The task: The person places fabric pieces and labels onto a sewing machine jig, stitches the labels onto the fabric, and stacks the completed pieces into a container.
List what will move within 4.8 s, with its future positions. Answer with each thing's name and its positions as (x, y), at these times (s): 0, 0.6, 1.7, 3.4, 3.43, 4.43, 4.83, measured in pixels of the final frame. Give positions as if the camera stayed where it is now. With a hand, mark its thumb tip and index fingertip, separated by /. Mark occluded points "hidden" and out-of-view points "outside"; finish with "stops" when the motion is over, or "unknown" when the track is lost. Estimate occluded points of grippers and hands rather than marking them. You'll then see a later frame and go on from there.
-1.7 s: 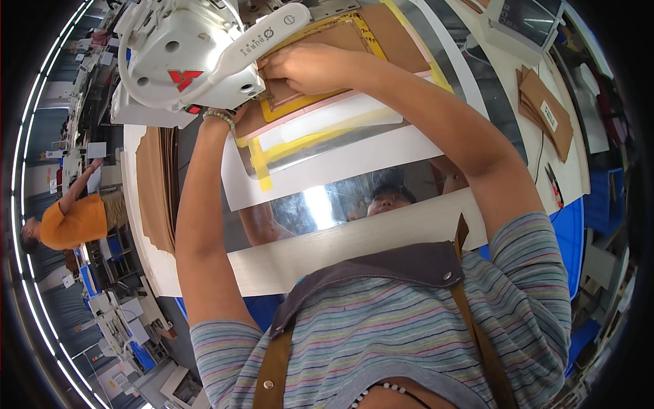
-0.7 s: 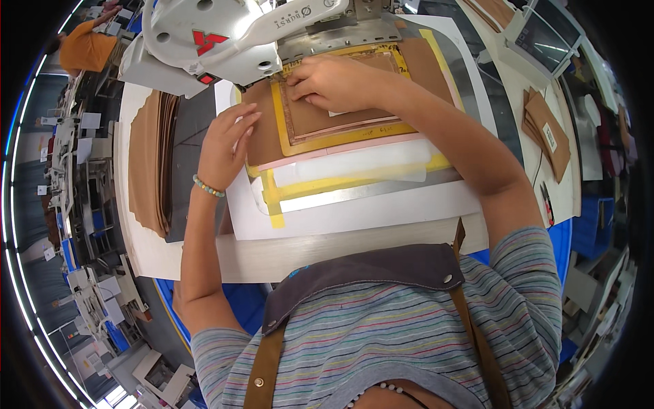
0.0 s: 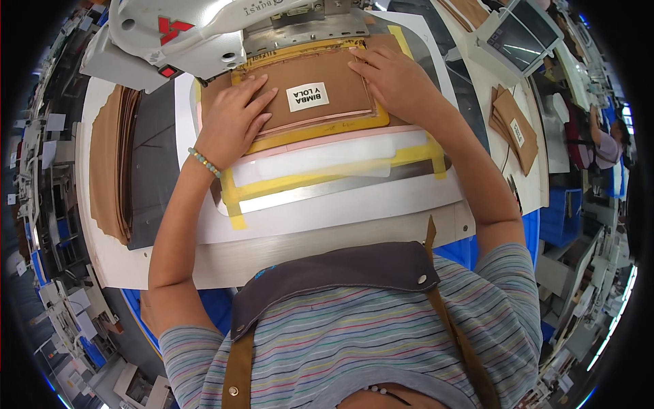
brown fabric panel with labelled pocket: (307, 97) (309, 96) (264, 106) (216, 122) (217, 122) (212, 99) (210, 79)
left hand: (261, 114)/(273, 90) (266, 109)/(279, 85) (268, 112)/(282, 89) (244, 157)/(251, 128) (243, 157)/(251, 129) (238, 126)/(251, 110) (238, 106)/(249, 90)
right hand: (370, 80)/(354, 64) (367, 83)/(349, 68) (327, 91)/(309, 73) (284, 123)/(258, 117) (286, 128)/(260, 123) (279, 129)/(259, 121) (294, 114)/(267, 104)

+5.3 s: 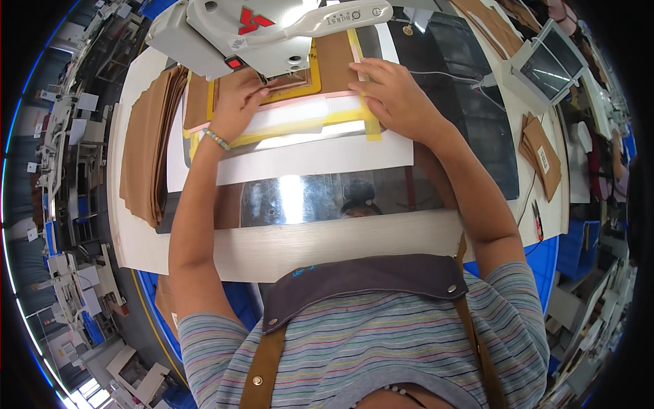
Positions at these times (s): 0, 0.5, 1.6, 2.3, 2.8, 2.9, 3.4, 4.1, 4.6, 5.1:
brown fabric panel with labelled pocket: (271, 74) (269, 76) (352, 61) (316, 63) (191, 191) (189, 220) (211, 209) (165, 334) (178, 332) (176, 306)
left hand: (263, 93)/(270, 85) (196, 118)/(189, 104) (269, 92)/(262, 92) (234, 96)/(235, 106) (184, 245)/(180, 256) (190, 263)/(188, 276) (183, 269)/(178, 265) (161, 358)/(157, 356) (192, 364)/(191, 371) (183, 333)/(179, 336)
right hand: (373, 97)/(354, 86) (370, 95)/(358, 82) (453, 85)/(450, 84) (432, 77)/(429, 77) (410, 78)/(407, 75) (389, 89)/(383, 85) (291, 196)/(264, 186) (290, 185)/(267, 180) (291, 187)/(270, 182) (296, 195)/(278, 190)

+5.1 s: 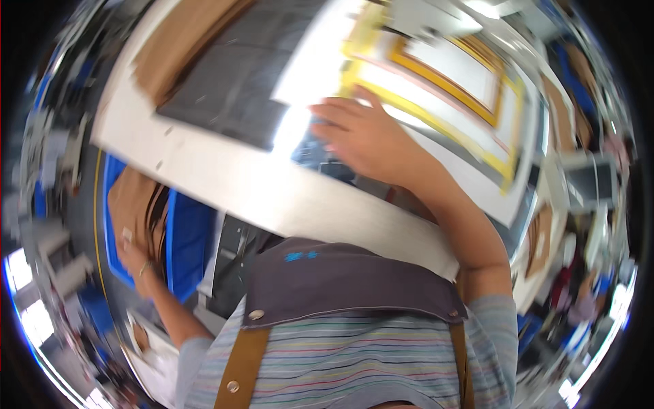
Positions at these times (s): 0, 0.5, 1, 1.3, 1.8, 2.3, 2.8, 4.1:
thin white backing strip: (434, 110) (434, 110) (420, 104) (421, 102) (446, 62) (434, 55) (447, 63) (445, 60)
left hand: (124, 236)/(118, 237) (306, 83)/(314, 73) (396, 99)/(397, 85) (398, 93)/(401, 88) (374, 70)/(377, 50) (379, 85)/(378, 53) stops
right hand: (334, 146)/(319, 132) (447, 128)/(448, 111) (443, 132)/(441, 110) (441, 117)/(443, 96) (463, 74)/(461, 73) (433, 67)/(430, 64) (482, 79)/(480, 70) (457, 76)/(435, 66)

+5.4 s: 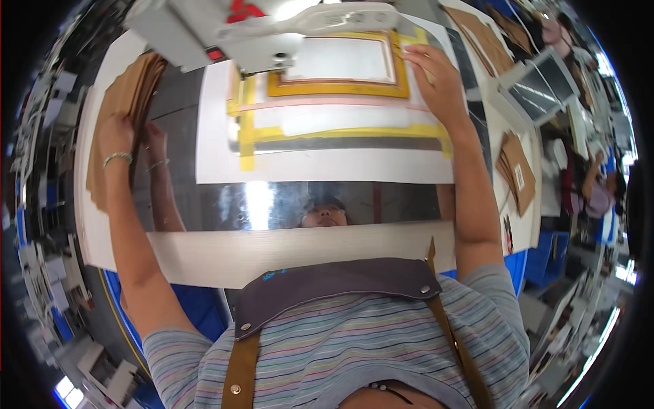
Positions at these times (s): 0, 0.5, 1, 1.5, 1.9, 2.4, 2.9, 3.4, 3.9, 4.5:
brown fabric panel: (116, 128) (139, 127) (180, 131) (190, 124) (293, 72) (333, 66) (344, 65) (327, 65) (330, 63) (342, 67)
left hand: (125, 116)/(124, 116) (162, 141)/(161, 134) (180, 182)/(180, 171) (143, 204)/(142, 194) (197, 124)/(203, 107) (230, 126)/(246, 103) (233, 129)/(236, 100) (231, 129)/(231, 105) (238, 103)/(237, 83) (243, 135)/(245, 98)
right hand: (417, 64)/(406, 55) (405, 66)/(393, 58) (268, 126)/(264, 122) (280, 120)/(281, 121) (390, 110)/(388, 109) (430, 120)/(428, 102) (419, 124)/(425, 96) (411, 121)/(419, 85) (404, 68)/(405, 45) (408, 127)/(415, 86)

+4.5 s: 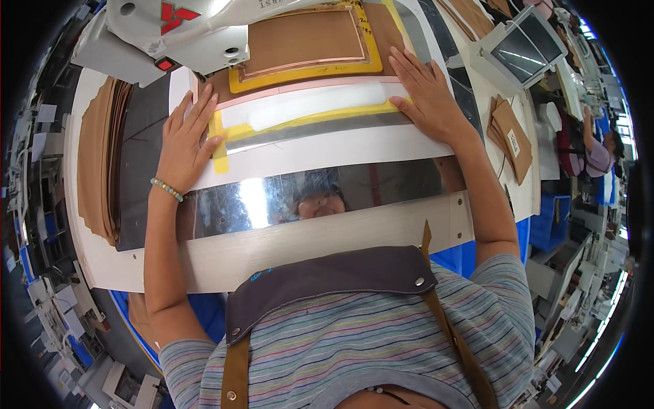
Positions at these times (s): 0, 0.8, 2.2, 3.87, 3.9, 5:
small brown pocket piece with white label: (513, 141) (513, 141) (499, 80) (291, 51) (292, 50) (297, 44)
left hand: (218, 133)/(215, 96) (210, 134)/(207, 98) (200, 132)/(198, 98) (247, 60)/(245, 37) (247, 59)/(244, 37) (227, 61)/(230, 44)
right hand: (388, 102)/(391, 59) (387, 107)/(395, 61) (510, 87)/(507, 85) (288, 44)/(282, 45) (289, 45)/(283, 45) (271, 68)/(249, 72)

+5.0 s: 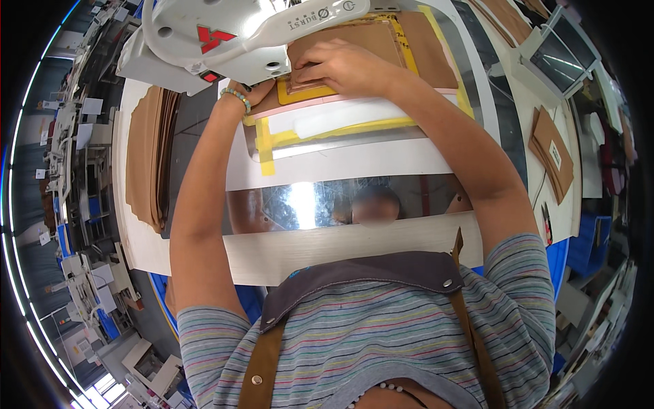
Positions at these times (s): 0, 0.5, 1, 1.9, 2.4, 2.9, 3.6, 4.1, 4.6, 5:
brown fabric panel: (347, 59) (347, 59) (347, 59) (347, 92) (356, 107) (354, 107) (342, 109) (322, 112) (296, 117) (273, 121)
small brown pocket piece with white label: (342, 53) (349, 49) (348, 48) (345, 93) (356, 106) (353, 106) (347, 107) (326, 110) (299, 111) (276, 116)
left hand: (277, 67)/(279, 50) (274, 52)/(275, 31) (277, 51)/(279, 26) (246, 96)/(248, 87) (295, 122)/(308, 108) (308, 121)/(319, 96) (315, 116)/(327, 92) (309, 121)/(307, 95) (319, 122)/(324, 98) (302, 120)/(309, 96)
right hand: (318, 76)/(298, 79) (323, 74)/(303, 76) (315, 77)/(302, 79) (316, 83)/(302, 82) (343, 90)/(325, 83) (411, 99)/(397, 82) (407, 95)/(378, 76) (387, 97)/(362, 79) (349, 105)/(338, 85) (325, 110)/(318, 90)

